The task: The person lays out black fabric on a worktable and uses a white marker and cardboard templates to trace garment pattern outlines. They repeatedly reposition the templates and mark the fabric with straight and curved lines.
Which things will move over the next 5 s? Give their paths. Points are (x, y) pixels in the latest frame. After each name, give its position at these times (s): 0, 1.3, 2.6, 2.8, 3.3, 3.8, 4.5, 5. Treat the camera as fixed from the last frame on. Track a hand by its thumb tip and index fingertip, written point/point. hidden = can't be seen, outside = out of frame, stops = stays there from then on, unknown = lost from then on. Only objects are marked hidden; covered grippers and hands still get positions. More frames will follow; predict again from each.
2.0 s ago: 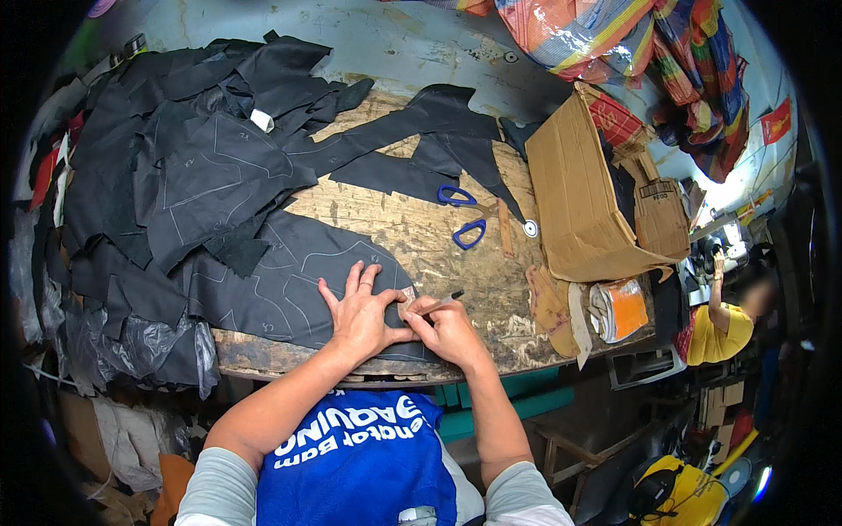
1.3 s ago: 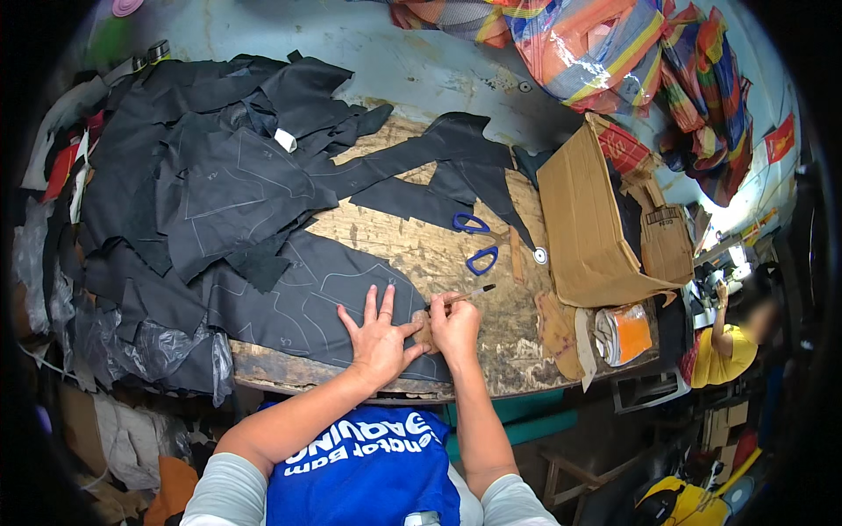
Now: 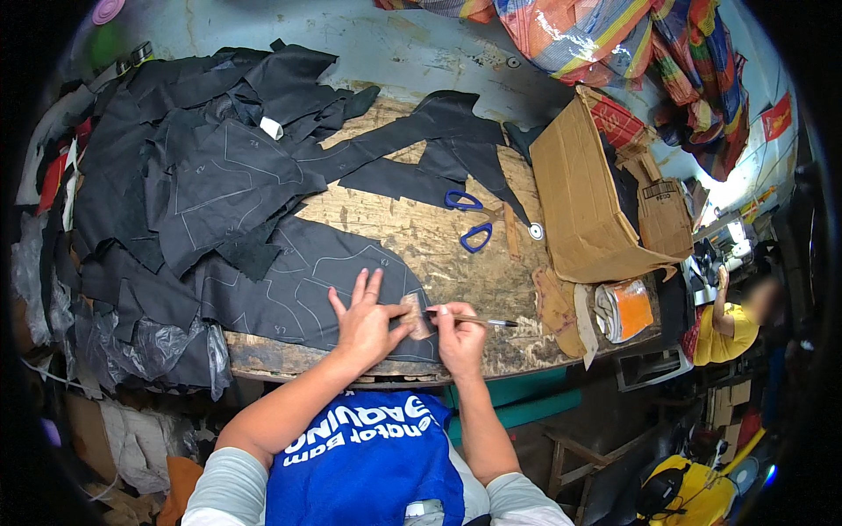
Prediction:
marking pen: (476, 320) (458, 349) (345, 337) (388, 357) (606, 350) (513, 260) (532, 295) (512, 343)
small curved cardboard template: (414, 316) (341, 324) (327, 316) (362, 317) (586, 314) hidden hidden hidden
long cardboard strip template: (510, 229) (510, 229) (510, 229) (510, 229) (510, 229) (511, 228) (514, 227) (455, 318)
black fabric panel with rounded edge: (320, 289) (320, 289) (320, 289) (320, 289) (320, 289) (320, 289) (341, 278) (357, 298)
left hand: (408, 331)/(404, 311) outside/(439, 522) outside/(421, 512) (373, 468)/(392, 437) (346, 360)/(343, 337) (410, 339)/(400, 335) (423, 333)/(422, 319) (301, 330)/(295, 301)
right hand: (439, 309)/(436, 312) (424, 336)/(423, 338) (331, 341)/(340, 324) (377, 329)/(384, 313) (586, 322)/(600, 317) (512, 250)/(523, 247) (501, 271)/(516, 263) (478, 327)/(488, 320)

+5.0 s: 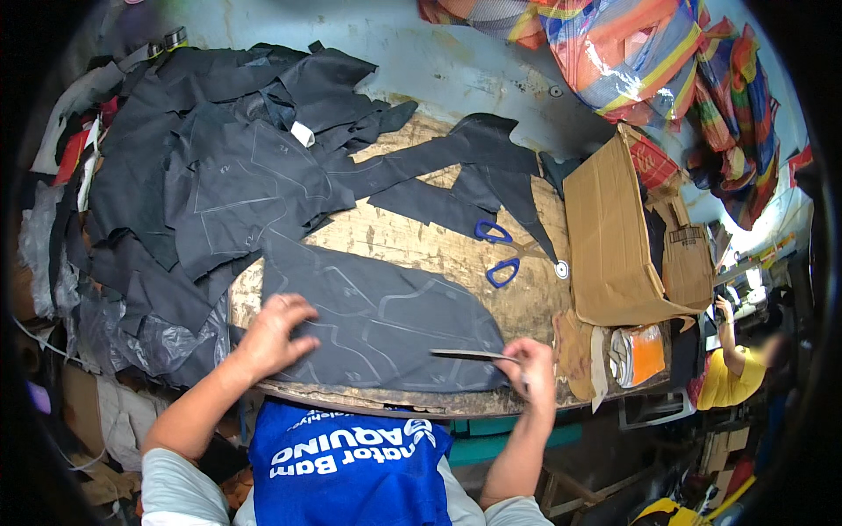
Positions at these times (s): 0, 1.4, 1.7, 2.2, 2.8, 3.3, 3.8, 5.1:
marking pen: (525, 381) (483, 322) (484, 316) (503, 317) (491, 358) (521, 310) (529, 315) (489, 344)
long cardboard strip template: (474, 355) (461, 255) (468, 254) (489, 251) (519, 284) (516, 285) (537, 279) (391, 332)
black fabric panel with rounded edge: (375, 322) (402, 328) (409, 328) (403, 330) (397, 318) (416, 287) stops
long narrow black fabric piece: (395, 166) (395, 166) (395, 166) (395, 166) (395, 166) (410, 162) (413, 147) (332, 351)
left hand: (313, 346)/(311, 317) (397, 336)/(374, 283) (363, 306)/(346, 287) (332, 282)/(316, 235) (311, 311)/(296, 300) (360, 203)/(371, 166) (386, 150)/(392, 137) (412, 419)/(418, 376)
right hand: (493, 361)/(504, 356) (470, 290)/(480, 283) (477, 289)/(485, 282) (505, 289)/(511, 286) (476, 327)/(493, 321) (517, 299)/(530, 289) (530, 298)/(541, 288) (456, 302)/(452, 288)

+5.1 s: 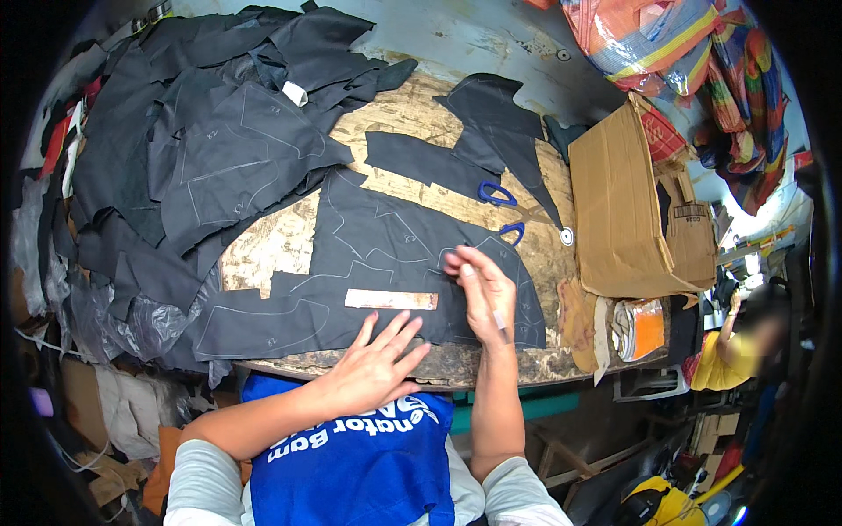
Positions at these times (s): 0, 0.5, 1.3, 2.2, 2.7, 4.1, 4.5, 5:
marking pen: (495, 313) (463, 295) (385, 286) (474, 288) (398, 308) (468, 322) (455, 329) (477, 317)
long cardboard strip template: (391, 300) (393, 299) (394, 295) (409, 287) (395, 297) (413, 318) (399, 319) (397, 320)
left hand: (414, 392)/(420, 346) (441, 375)/(423, 316) (435, 365)/(433, 321) (446, 289)/(428, 277) (438, 250)/(419, 265) (398, 338)/(405, 324) (421, 406)/(427, 352) (420, 404)/(422, 349)
right hand: (461, 267)/(455, 252) (419, 293)/(421, 285) (352, 294)/(360, 297) (449, 280)/(450, 285) (361, 310)/(366, 306) (436, 311)/(445, 289) (432, 320)/(439, 301) (436, 311)/(434, 303)

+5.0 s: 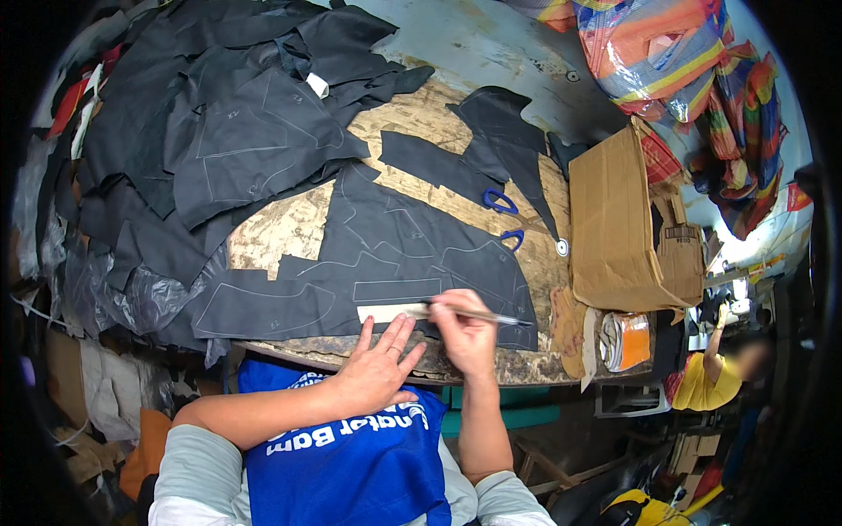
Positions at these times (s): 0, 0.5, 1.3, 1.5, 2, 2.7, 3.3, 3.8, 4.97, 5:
marking pen: (476, 314) (402, 313) (487, 295) (484, 302) (487, 311) (481, 314) (480, 320) (478, 325) (470, 326) (466, 327)
long cardboard strip template: (399, 313) (402, 312) (399, 311) (399, 311) (399, 312) (399, 312) (398, 312) (398, 312) (395, 356) (393, 358)
left hand: (414, 398)/(420, 344) (412, 400)/(412, 350) (408, 398)/(415, 339) (406, 390)/(411, 334) (414, 384)/(411, 330) (403, 387)/(407, 334) (400, 387)/(406, 333) (398, 383)/(407, 334) (378, 355)/(394, 337) (373, 360)/(390, 343)
right hand: (438, 306)/(436, 298) (366, 324)/(371, 318) (448, 292)/(450, 295) (450, 295)/(451, 297) (452, 300)/(452, 301) (450, 303)/(451, 303) (450, 308)/(453, 308) (449, 312)/(453, 311) (438, 313)/(438, 314) (436, 314)/(436, 316)

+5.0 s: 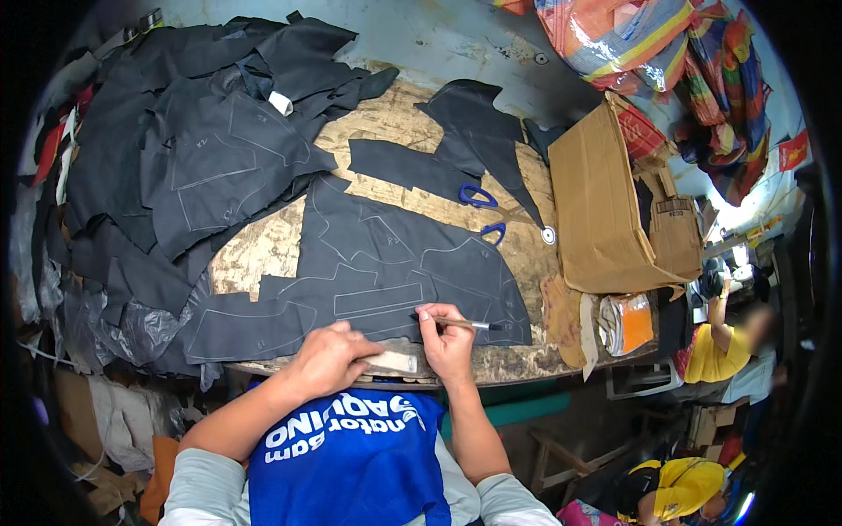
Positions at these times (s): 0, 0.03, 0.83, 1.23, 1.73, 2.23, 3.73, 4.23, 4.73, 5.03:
marking pen: (458, 322) (455, 323) (451, 301) (455, 301) (448, 320) (426, 329) (532, 332) (498, 310) (436, 305) (424, 304)
long cardboard strip template: (384, 360) (382, 362) (381, 360) (383, 359) (385, 318) (374, 298) (486, 276) (432, 257) (380, 279) (375, 279)
black fabric piece with pointed tail: (479, 128) (479, 128) (479, 128) (479, 128) (479, 128) (479, 128) (345, 268) (339, 262) (323, 267) (320, 268)
left hand: (367, 360)/(382, 341) (364, 366)/(378, 347) (362, 367)/(374, 352) (368, 365)/(375, 351) (368, 318)/(374, 308) (433, 160)/(403, 158) (233, 301)/(259, 275) (310, 349)/(304, 280) (326, 374)/(337, 348) (341, 374)/(347, 352)
right hand: (424, 312)/(425, 314) (422, 313)/(423, 315) (418, 292)/(419, 293) (422, 289)/(421, 290) (413, 306)/(417, 293) (399, 305)/(405, 295) (510, 296)/(522, 292) (461, 275)/(474, 267) (409, 286)/(416, 277) (403, 282)/(409, 273)

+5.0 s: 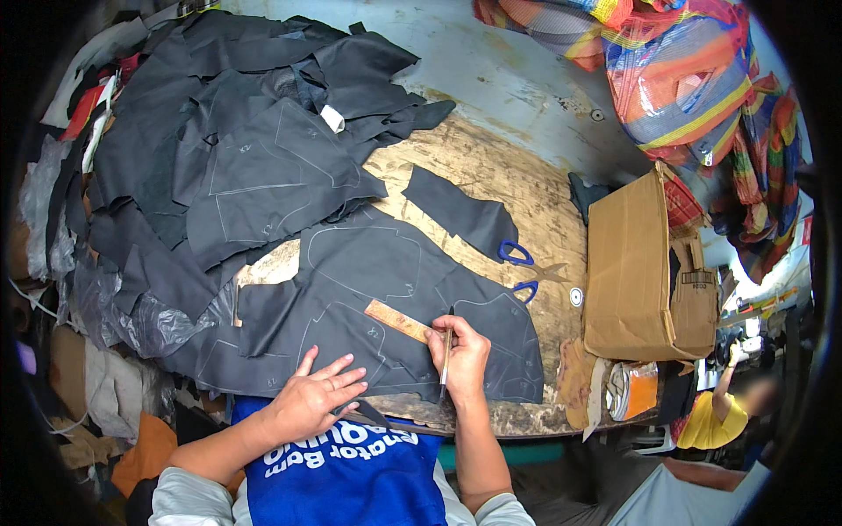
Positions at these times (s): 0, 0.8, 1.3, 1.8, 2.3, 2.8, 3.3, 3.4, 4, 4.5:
marking pen: (446, 355) (523, 297) (491, 331) (513, 275) (510, 263) (525, 271) (527, 266) (529, 266) (511, 316) (435, 320)
long cardboard strip template: (401, 322) (498, 248) (477, 298) (501, 239) (503, 231) (515, 241) (516, 238) (518, 239) (491, 272) (436, 284)
black fabric piece with pointed tail: (349, 302) (403, 315) (410, 326) (442, 303) (447, 296) (453, 287) (449, 281) stops
left hand: (352, 409)/(362, 389) (317, 326)/(305, 317) (317, 348)/(324, 320) (394, 345)/(377, 297) (377, 320)/(398, 301) (412, 350)/(416, 332) (412, 356)/(421, 327) (410, 354)/(420, 325) (415, 358)/(417, 319) (402, 364)/(405, 325)
right hand: (429, 330)/(437, 323) (507, 274)/(519, 265) (483, 318)/(495, 310) (511, 259)/(520, 254) (507, 251)/(517, 243) (518, 261)/(528, 250) (526, 259)/(533, 252) (527, 260)/(533, 253) (483, 291)/(503, 283) (437, 290)/(444, 289)

